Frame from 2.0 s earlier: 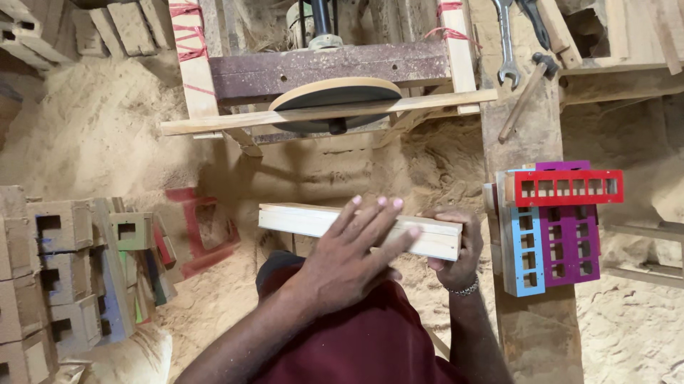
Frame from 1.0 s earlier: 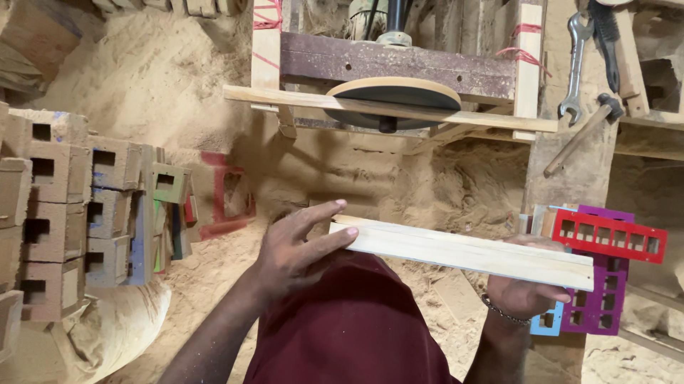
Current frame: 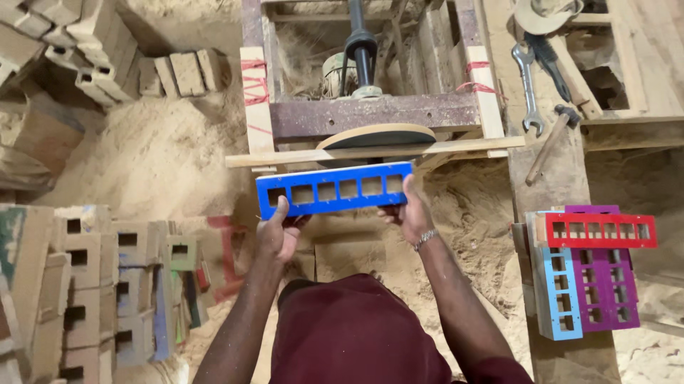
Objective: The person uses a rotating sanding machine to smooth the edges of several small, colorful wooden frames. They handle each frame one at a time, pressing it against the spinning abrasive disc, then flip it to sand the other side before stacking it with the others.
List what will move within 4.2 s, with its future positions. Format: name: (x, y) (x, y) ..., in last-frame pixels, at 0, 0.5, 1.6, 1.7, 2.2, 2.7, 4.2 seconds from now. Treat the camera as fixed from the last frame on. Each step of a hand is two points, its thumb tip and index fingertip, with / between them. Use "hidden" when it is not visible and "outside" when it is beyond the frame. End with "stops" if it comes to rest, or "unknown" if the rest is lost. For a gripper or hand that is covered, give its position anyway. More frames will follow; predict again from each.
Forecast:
dark blue wooden frame with square windows: (336, 189) (308, 167) (347, 164) (352, 162) (384, 161) (424, 155) (452, 258)
left hand: (281, 198)/(286, 191) (266, 177)/(268, 174) (308, 171)/(309, 169) (314, 170)/(314, 168) (346, 170)/(347, 172) (388, 165)/(385, 165) (379, 268)/(379, 234)
right hand: (413, 177)/(387, 190) (378, 158)/(363, 179) (420, 153)/(404, 163) (425, 152)/(407, 162) (458, 149)/(440, 159) (495, 141)/(475, 154) (529, 287)/(515, 241)

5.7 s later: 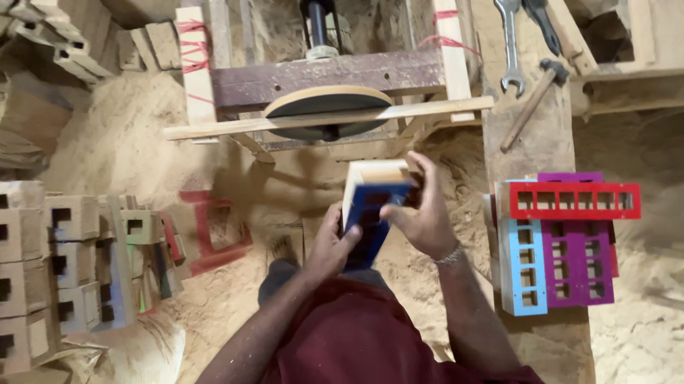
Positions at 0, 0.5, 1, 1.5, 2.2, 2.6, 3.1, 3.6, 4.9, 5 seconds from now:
dark blue wooden frame with square windows: (373, 211) (327, 192) (316, 187) (341, 182) (391, 174) (399, 189) (332, 194) (328, 183) (402, 216) (382, 233)
left hand: (360, 227)/(358, 204) (308, 163)/(321, 167) (300, 157)/(313, 160) (328, 152)/(339, 154) (377, 145)/(383, 150) (379, 204)/(380, 174) (315, 165)/(329, 171) (316, 154)/(325, 160) (383, 187)/(384, 176) (355, 208)/(357, 194)
right hand: (385, 212)/(404, 169) (336, 155)/(322, 163) (323, 148)/(315, 158) (352, 146)/(341, 155) (402, 137)/(391, 148) (406, 198)/(402, 176) (341, 156)/(331, 165) (337, 145)/(328, 156) (403, 181)/(397, 186) (378, 204)/(385, 204)

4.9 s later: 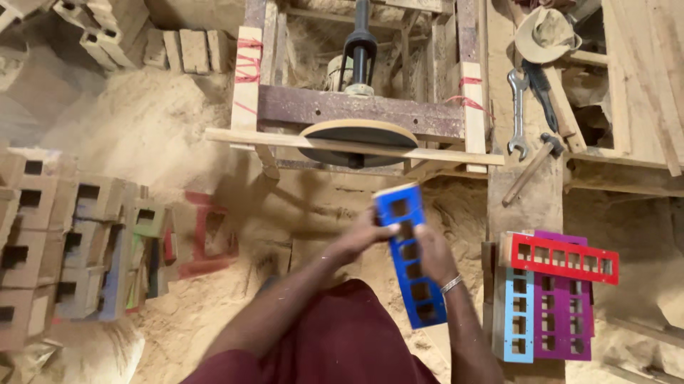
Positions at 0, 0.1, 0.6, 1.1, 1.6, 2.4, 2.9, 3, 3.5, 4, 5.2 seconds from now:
dark blue wooden frame with square windows: (410, 256) (389, 269) (315, 200) (279, 158) (306, 160) (400, 166) (398, 208) (387, 219) (318, 167) (333, 163) (441, 183)
left hand: (397, 226)/(397, 215) (368, 240)/(370, 227) (269, 199)/(270, 193) (242, 157)/(243, 152) (268, 162)/(270, 157) (362, 169)/(361, 170) (344, 214)/(348, 200) (330, 221)/(336, 206) (278, 172)/(284, 170) (296, 165)/(301, 164) (398, 187)/(399, 189)
right hand: (418, 224)/(408, 226) (391, 241)/(394, 241) (387, 212)/(372, 219) (348, 160)/(331, 178) (378, 161)/(366, 175) (470, 167)/(453, 182) (478, 230)/(452, 217) (468, 240)/(439, 227) (387, 167)/(373, 181) (398, 165)/(389, 173) (512, 189)/(484, 190)

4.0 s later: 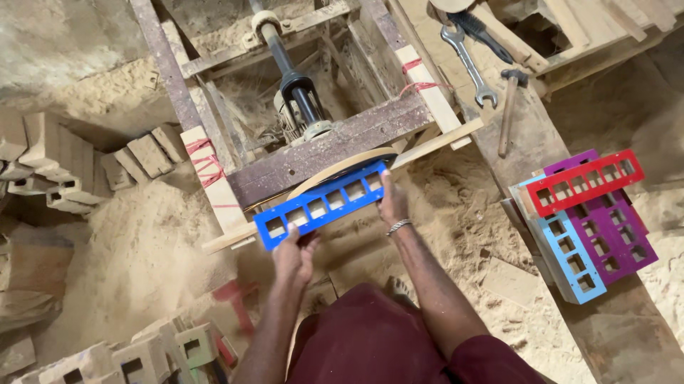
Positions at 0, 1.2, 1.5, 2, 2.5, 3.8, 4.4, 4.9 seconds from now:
dark blue wooden frame with square windows: (324, 204) (433, 174) (444, 241) (403, 265) (403, 266) (374, 233) (406, 217) (439, 229)
left hand: (292, 226)/(296, 221) (396, 199)/(397, 198) (392, 282)/(377, 253) (347, 289)/(321, 266) (397, 280)/(382, 251) (353, 210)/(358, 210) (387, 195)/(388, 198) (430, 234)/(421, 213)
right hand: (383, 174)/(378, 183) (502, 149)/(475, 158) (533, 232)/(495, 190) (470, 274)/(469, 237) (408, 271)/(423, 224) (371, 196)/(361, 204) (404, 179)/(392, 190) (447, 223)/(436, 203)

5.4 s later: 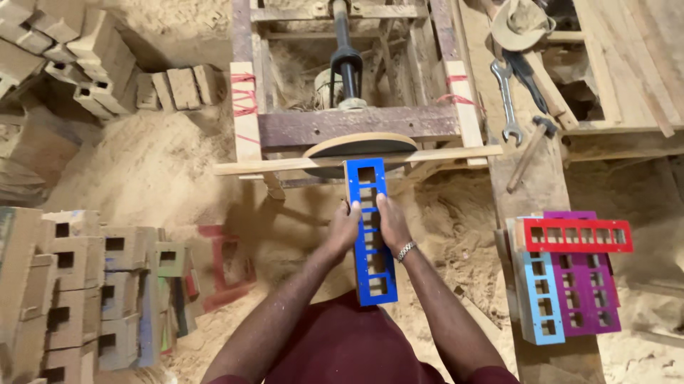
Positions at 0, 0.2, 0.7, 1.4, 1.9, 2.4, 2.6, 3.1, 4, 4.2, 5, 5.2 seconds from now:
dark blue wooden frame with square windows: (371, 230) (350, 219) (363, 214) (415, 208) (412, 258) (373, 234) (362, 223) (326, 164) (395, 154) (407, 151) (564, 294) (611, 314)
left hand: (359, 203)/(367, 204) (339, 191)/(347, 200) (353, 186)/(355, 191) (404, 185)/(400, 189) (342, 254)/(364, 252) (320, 261)/(342, 242) (323, 247)/(340, 232) (301, 167)/(309, 173) (377, 153)/(380, 164) (391, 147)/(395, 158) (454, 273)/(461, 256) (374, 282)/(371, 277)
right hand: (382, 197)/(370, 200) (360, 186)/(348, 194) (374, 182)/(362, 189) (422, 179)/(414, 188) (368, 253)/(363, 227) (417, 275)/(410, 264) (434, 234)/(415, 221) (390, 160)/(375, 163) (456, 148)/(441, 156) (468, 143)/(456, 148) (559, 350)/(548, 334) (535, 333)/(550, 328)

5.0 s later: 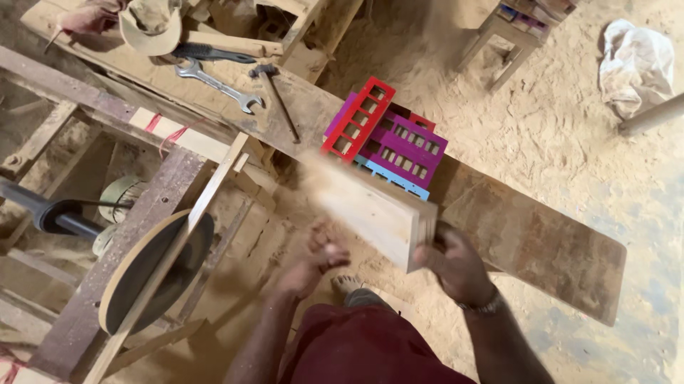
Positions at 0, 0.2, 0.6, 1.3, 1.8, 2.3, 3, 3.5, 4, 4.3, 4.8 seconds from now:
dark blue wooden frame with square windows: (369, 211) (432, 162) (405, 138) hidden hidden hidden (280, 279) stops
left hand: (332, 256)/(328, 233) (322, 305)/(319, 303) (318, 349)/(315, 351) (290, 376)/(287, 375) (282, 383)/(278, 382) (280, 383)/(274, 383) outside/(313, 382) outside outside outside outside
right hand: (412, 247)/(405, 236) (410, 233)/(417, 213) (387, 196)/(391, 182) (278, 334)/(268, 324) outside outside outside (275, 363)/(258, 364) (226, 331)/(228, 317) (204, 300)/(203, 313) (155, 321)/(171, 341)

